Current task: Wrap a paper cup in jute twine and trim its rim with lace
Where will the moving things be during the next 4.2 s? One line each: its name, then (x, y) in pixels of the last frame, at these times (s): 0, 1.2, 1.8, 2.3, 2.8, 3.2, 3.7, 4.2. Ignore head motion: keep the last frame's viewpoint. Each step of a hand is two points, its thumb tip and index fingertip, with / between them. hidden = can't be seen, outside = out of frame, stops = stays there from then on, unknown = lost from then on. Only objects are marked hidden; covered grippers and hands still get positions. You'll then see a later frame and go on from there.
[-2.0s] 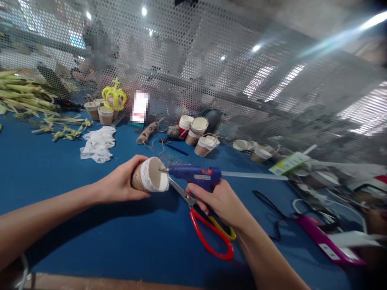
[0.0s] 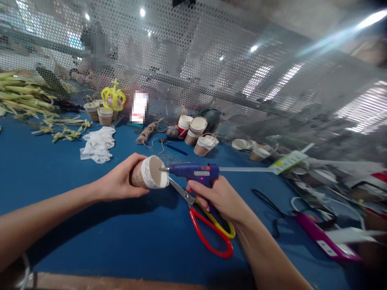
blue hot glue gun: (195, 174) (190, 170) (192, 174) (205, 171) (197, 178) stops
left hand: (149, 190)/(151, 164) (152, 194)/(148, 157) (151, 189)/(146, 160) (151, 191)/(149, 161) (152, 193)/(150, 161) (153, 197)/(151, 163) (153, 196)/(152, 163) (151, 193)/(150, 160)
right hand: (187, 181)/(189, 191) (187, 172)/(183, 178) (182, 179)/(182, 191) (192, 177)/(190, 185) (185, 185)/(181, 183) (188, 187)/(179, 183) (187, 188)/(180, 184) (188, 188)/(182, 184)

